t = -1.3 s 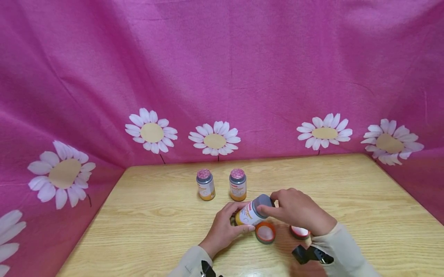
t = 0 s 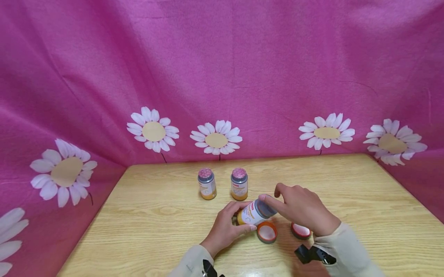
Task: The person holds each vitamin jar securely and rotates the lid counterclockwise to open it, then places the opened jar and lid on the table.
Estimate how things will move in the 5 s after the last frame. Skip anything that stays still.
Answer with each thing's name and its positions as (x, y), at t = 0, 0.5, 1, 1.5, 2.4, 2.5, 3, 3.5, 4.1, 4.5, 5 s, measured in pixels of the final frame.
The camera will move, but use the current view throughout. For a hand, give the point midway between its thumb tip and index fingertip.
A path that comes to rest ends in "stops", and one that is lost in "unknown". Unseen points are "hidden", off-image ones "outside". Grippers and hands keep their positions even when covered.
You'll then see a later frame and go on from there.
vitamin jar with white and yellow label: (251, 214) (251, 214) (251, 214) (251, 214) (250, 213) (250, 212) (252, 211) (239, 207) (228, 203) (225, 199) (222, 195)
grey and orange jar lid: (267, 207) (266, 206) (267, 206) (267, 206) (269, 204) (271, 202) (279, 201) (280, 208) (278, 215) stops
right hand: (268, 197) (268, 202) (267, 202) (265, 198) (265, 204) (266, 202) (275, 197) (277, 207) (278, 213) stops

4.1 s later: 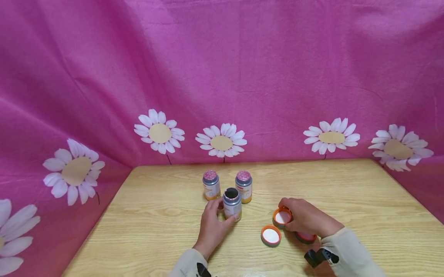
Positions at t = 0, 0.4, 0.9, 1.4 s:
vitamin jar with white and yellow label: (232, 205) (229, 201) (227, 197) (226, 194)
left hand: (234, 203) (230, 202) (227, 199) (226, 199)

